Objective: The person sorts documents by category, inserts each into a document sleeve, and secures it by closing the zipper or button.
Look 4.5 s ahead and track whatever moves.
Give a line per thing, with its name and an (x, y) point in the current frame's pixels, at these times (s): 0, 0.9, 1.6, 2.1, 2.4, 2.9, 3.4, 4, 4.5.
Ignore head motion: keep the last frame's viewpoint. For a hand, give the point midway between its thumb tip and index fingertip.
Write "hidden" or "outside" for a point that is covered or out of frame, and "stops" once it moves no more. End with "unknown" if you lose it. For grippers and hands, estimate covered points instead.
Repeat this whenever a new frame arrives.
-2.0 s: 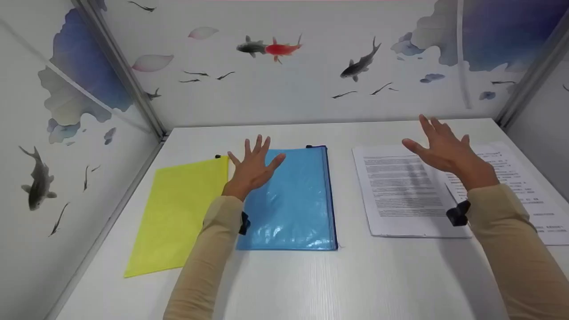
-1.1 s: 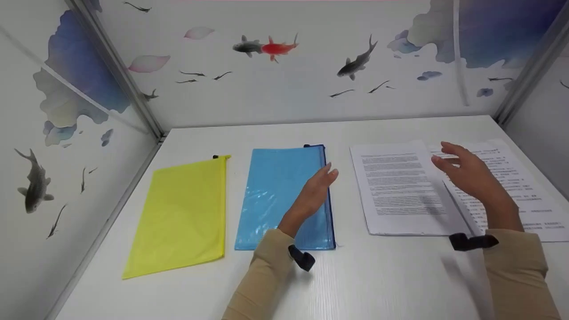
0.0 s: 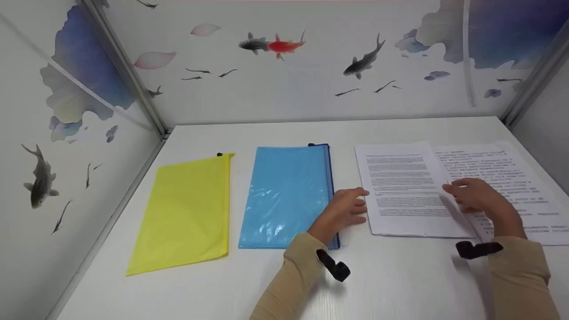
English printed document: (406, 188) (399, 188) (394, 177) (397, 171) (398, 173) (397, 175) (398, 174) (395, 172) (390, 171)
left hand: (369, 194) (363, 198) (355, 190) (350, 187) (341, 186) (334, 187) (329, 193) (328, 194) (321, 185)
right hand: (452, 187) (437, 193) (429, 176) (435, 171) (435, 171) (433, 173) (435, 172) (433, 171) (429, 168)

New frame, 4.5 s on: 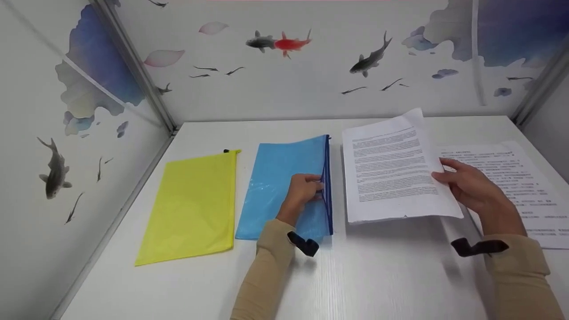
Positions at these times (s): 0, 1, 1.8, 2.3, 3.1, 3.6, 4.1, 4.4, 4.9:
English printed document: (395, 169) (384, 171) (379, 170) (375, 170) (374, 172) (368, 172) (361, 175) (361, 174) (350, 178)
right hand: (434, 167) (425, 167) (420, 168) (414, 170) (415, 168) (408, 165) (399, 166) (400, 166) (389, 171)

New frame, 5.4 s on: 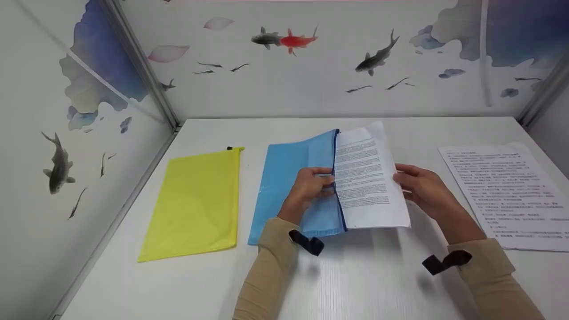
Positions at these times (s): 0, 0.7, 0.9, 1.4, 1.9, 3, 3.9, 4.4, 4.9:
blue zipper document sleeve: (296, 187) (295, 184) (296, 185) (297, 184) (300, 185) (301, 185) (303, 188) (305, 189) (307, 191)
English printed document: (354, 178) (345, 178) (344, 178) (340, 177) (309, 183) (306, 184) (306, 187) stops
left hand: (337, 176) (336, 176) (337, 176) (338, 175) (341, 175) (339, 173) (342, 176) (345, 182) (351, 192)
right hand: (396, 170) (372, 167) (366, 167) (351, 167) (343, 169) (346, 159) (346, 128) stops

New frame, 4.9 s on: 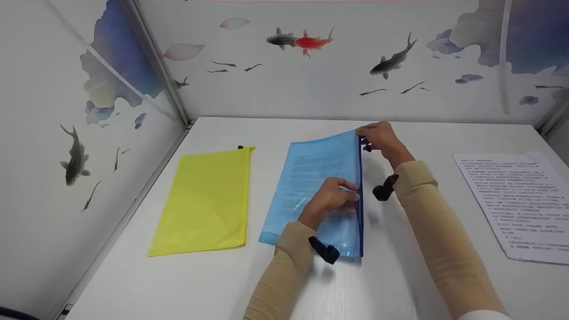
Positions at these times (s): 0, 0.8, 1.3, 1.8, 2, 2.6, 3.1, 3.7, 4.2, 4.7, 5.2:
blue zipper document sleeve: (317, 193) (318, 190) (319, 190) (318, 190) (318, 189) (319, 186) (324, 183) (324, 182) (326, 179) (328, 178) (332, 181)
English printed document: (319, 191) (320, 189) (321, 188) (320, 188) (320, 187) (320, 185) (324, 181) (324, 180) (326, 178) (328, 178) (332, 180)
left hand: (362, 196) (370, 153) (371, 151) (368, 154) (366, 157) (368, 168) (372, 188) (371, 213) (367, 237) (364, 259) (362, 287)
right hand: (360, 132) (361, 127) (362, 127) (361, 126) (361, 126) (363, 122) (368, 119) (369, 116) (373, 113) (376, 112) (380, 114)

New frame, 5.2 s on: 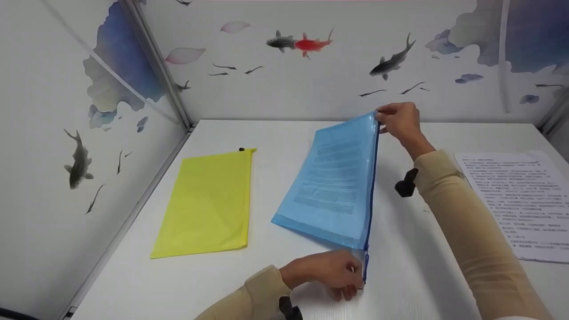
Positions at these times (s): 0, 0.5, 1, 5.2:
blue zipper document sleeve: (333, 181) (335, 185) (338, 189) (336, 194)
yellow zipper document sleeve: (207, 203) (207, 203) (207, 203) (231, 190)
English printed document: (333, 180) (335, 184) (338, 188) (336, 192)
Chinese printed document: (522, 204) (522, 204) (522, 204) (469, 180)
left hand: (364, 287) (368, 288) (368, 257) (261, 170)
right hand: (380, 115) (386, 122) (394, 133) (521, 190)

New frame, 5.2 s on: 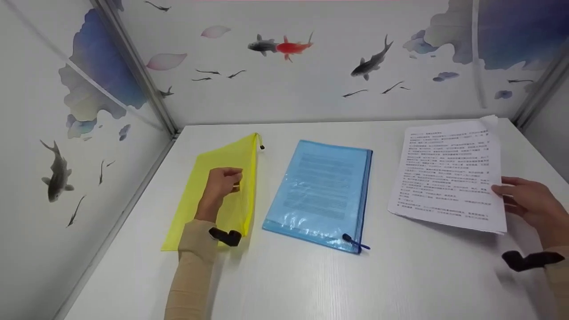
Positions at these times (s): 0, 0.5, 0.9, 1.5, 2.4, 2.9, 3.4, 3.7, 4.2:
yellow zipper document sleeve: (216, 196) (224, 191) (228, 191) (283, 179) (282, 181) (281, 180) (281, 180) (285, 180) (286, 180)
Chinese printed document: (450, 174) (432, 162) (400, 157) (398, 157) (363, 166) (361, 179) (364, 181) (363, 172) (361, 170)
left hand: (247, 173) (255, 170) (260, 170) (309, 161) (311, 161) (310, 161) (310, 160) (315, 163) (316, 163)
right hand: (499, 182) (470, 170) (440, 163) (441, 162) (404, 168) (401, 177) (403, 176) (404, 170) (402, 168)

